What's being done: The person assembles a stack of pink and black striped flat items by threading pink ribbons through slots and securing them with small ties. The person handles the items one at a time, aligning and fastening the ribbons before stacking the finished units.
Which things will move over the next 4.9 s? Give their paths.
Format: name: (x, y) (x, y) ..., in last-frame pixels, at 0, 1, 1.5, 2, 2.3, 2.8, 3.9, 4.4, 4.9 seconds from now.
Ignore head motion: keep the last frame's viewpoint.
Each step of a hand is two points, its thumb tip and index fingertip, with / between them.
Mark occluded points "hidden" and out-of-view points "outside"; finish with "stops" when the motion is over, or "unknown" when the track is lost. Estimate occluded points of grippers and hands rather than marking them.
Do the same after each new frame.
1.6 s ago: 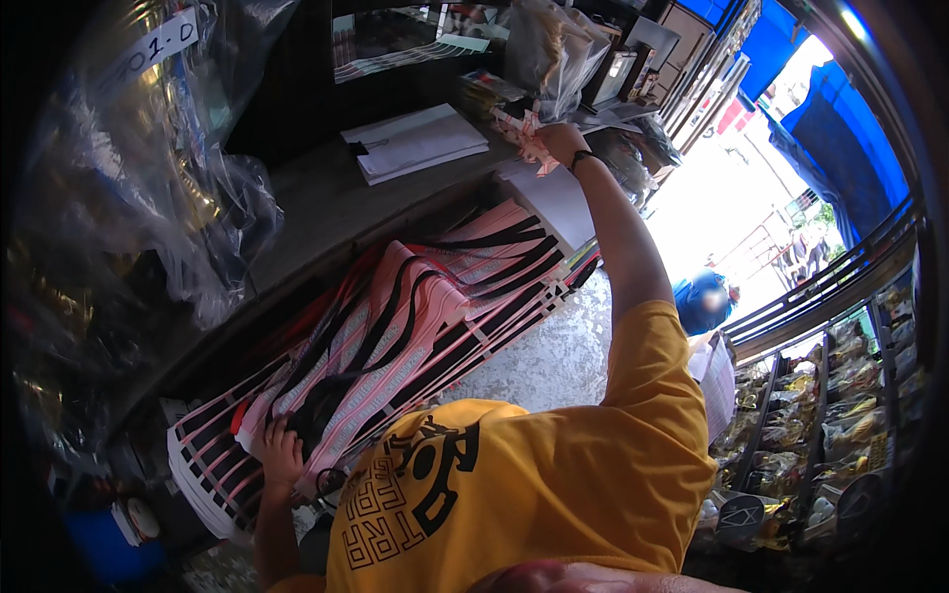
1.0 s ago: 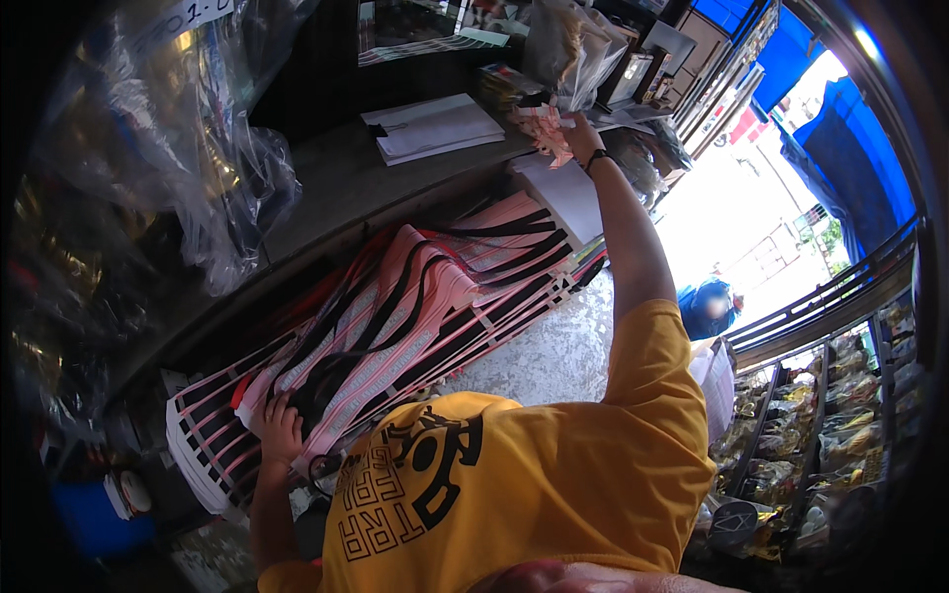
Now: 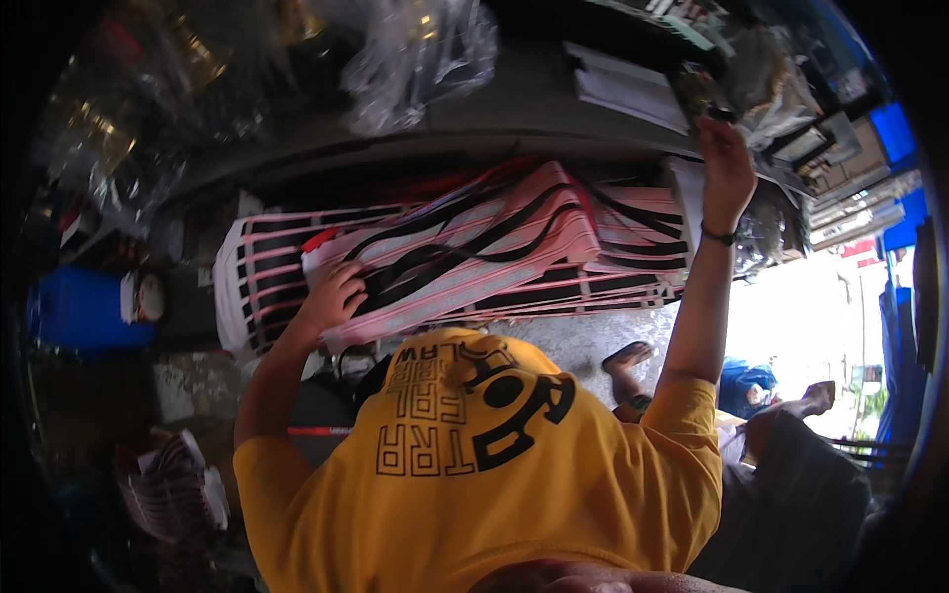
bunch of black and red ribbons: (467, 245) (487, 244) (487, 240) (492, 236) (495, 236) (511, 227) (496, 234) (503, 225) (493, 234)
left hand: (363, 300)/(360, 288) (333, 308)/(324, 298) (343, 299)/(338, 283) (352, 297)/(344, 277) (353, 300)/(343, 281) (354, 299)/(344, 288) (337, 293)/(330, 273) (337, 281)/(336, 274) (347, 319)/(345, 312)
right hand: (704, 134)/(706, 122) (376, 304)/(367, 297) (369, 305)/(367, 292) (380, 295)/(378, 281) (373, 292)/(369, 276) (391, 221)/(380, 244) (378, 304)/(379, 295) (394, 271)/(397, 260) (367, 309)/(353, 285)

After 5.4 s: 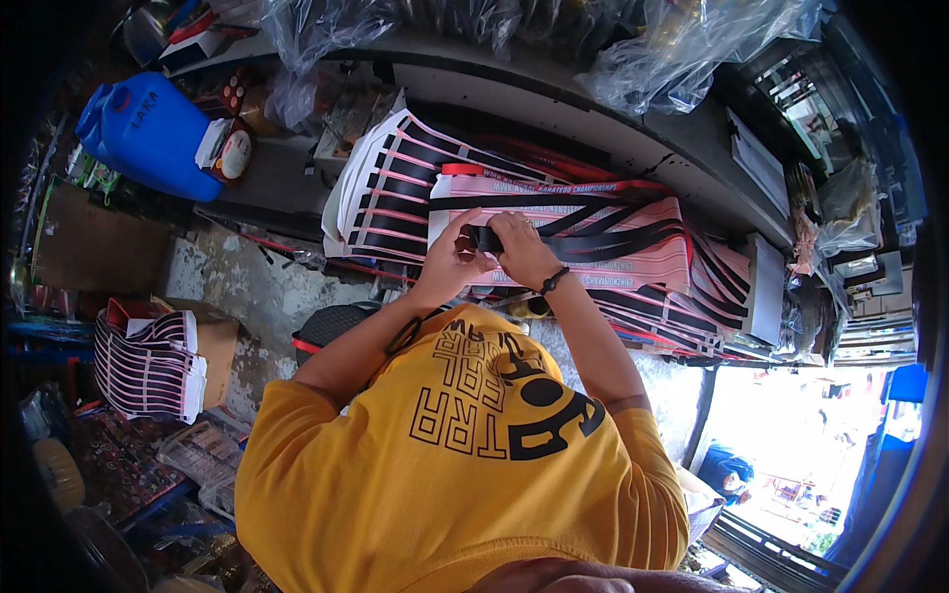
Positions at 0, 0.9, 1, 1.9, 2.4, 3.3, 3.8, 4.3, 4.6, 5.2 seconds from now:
bunch of black and red ribbons: (596, 242) (597, 241) (598, 239) (596, 236) (595, 236) (601, 238) (601, 235) (597, 228) (605, 225) (609, 227)
left hand: (491, 262)/(482, 219) (485, 257)/(484, 230) (485, 256)/(484, 229) (486, 252)/(485, 226) (485, 252)/(485, 229) (435, 210)/(446, 188) (468, 224)/(466, 203) (455, 186)/(454, 170) (474, 160)/(466, 164) (493, 162)/(481, 163)
right hand: (501, 251)/(493, 225) (500, 260)/(493, 229) (500, 258)/(495, 230) (496, 250)/(494, 234) (496, 249)/(496, 229) (506, 247)/(519, 230) (486, 247)/(490, 199) (500, 254)/(500, 234) (520, 257)/(516, 238) (526, 264)/(523, 243)

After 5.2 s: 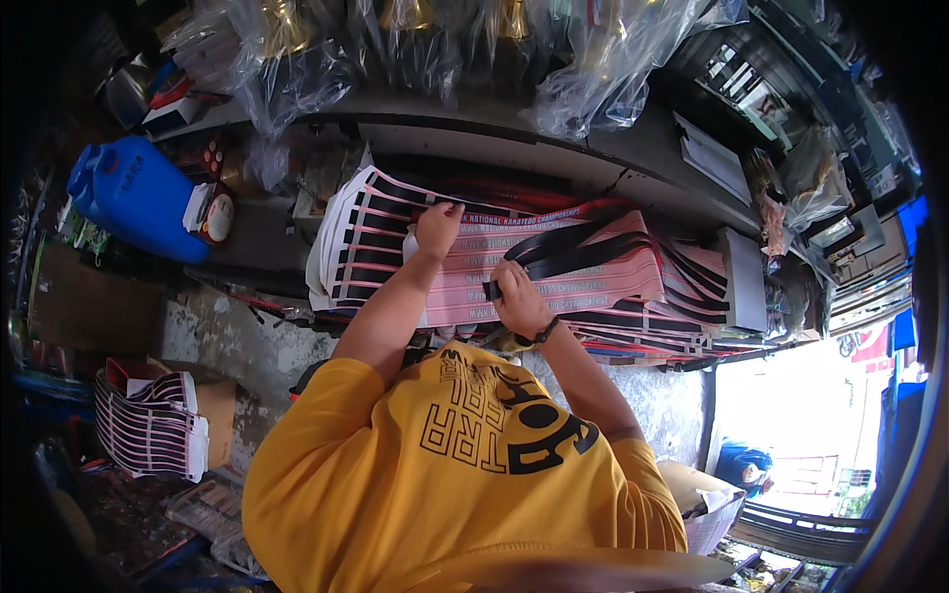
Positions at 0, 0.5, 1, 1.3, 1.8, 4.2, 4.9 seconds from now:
pink printed transfer sheet: (566, 274) (566, 274) (566, 274) (566, 274) (566, 274) (642, 303) (816, 455)
bunch of black and red ribbons: (574, 249) (589, 244) (595, 247) (599, 247) (602, 249) hidden outside
left hand: (460, 204)/(449, 207) (487, 218)/(478, 215) (517, 259)/(522, 253) (525, 234)/(528, 216) (534, 236)/(524, 207) (634, 272)/(654, 279) (826, 463)/(827, 461)
right hand: (500, 296)/(494, 278) (518, 257)/(533, 236) (507, 231)/(524, 215) (510, 252)/(532, 221) (508, 262)/(538, 220) unknown

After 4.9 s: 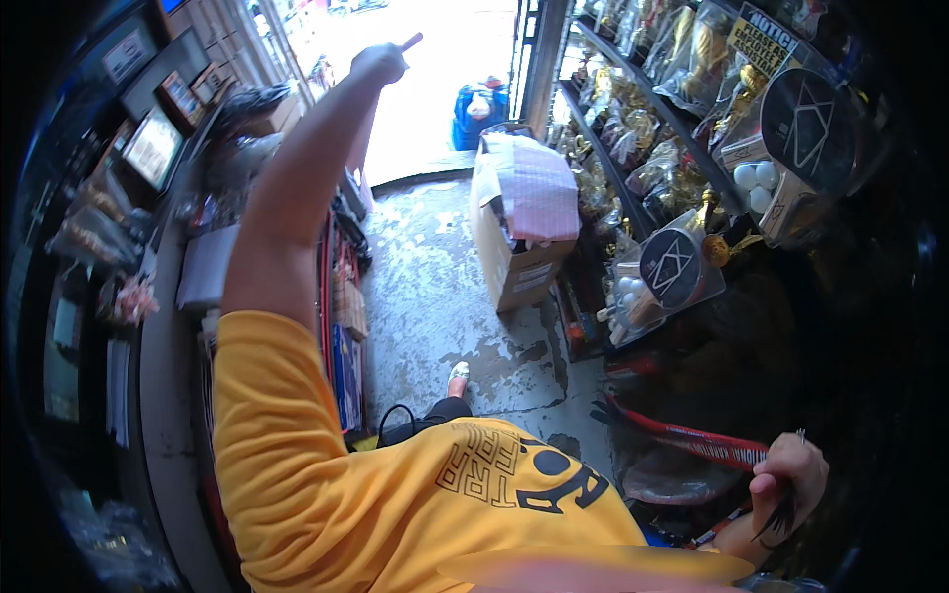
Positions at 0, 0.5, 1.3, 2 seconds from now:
pink printed transfer sheet: (371, 104) (533, 104) (540, 177) (540, 177)
bunch of black and red ribbons: (709, 443) (682, 373) (614, 246) (482, 277)
left hand: (391, 69)/(393, 66) (563, 165)/(565, 161) (597, 293)/(634, 232) (499, 279)/(472, 259)
right hand: (748, 490)/(768, 466) (772, 388)/(773, 397) (642, 211)/(633, 220) (446, 193)/(454, 223)

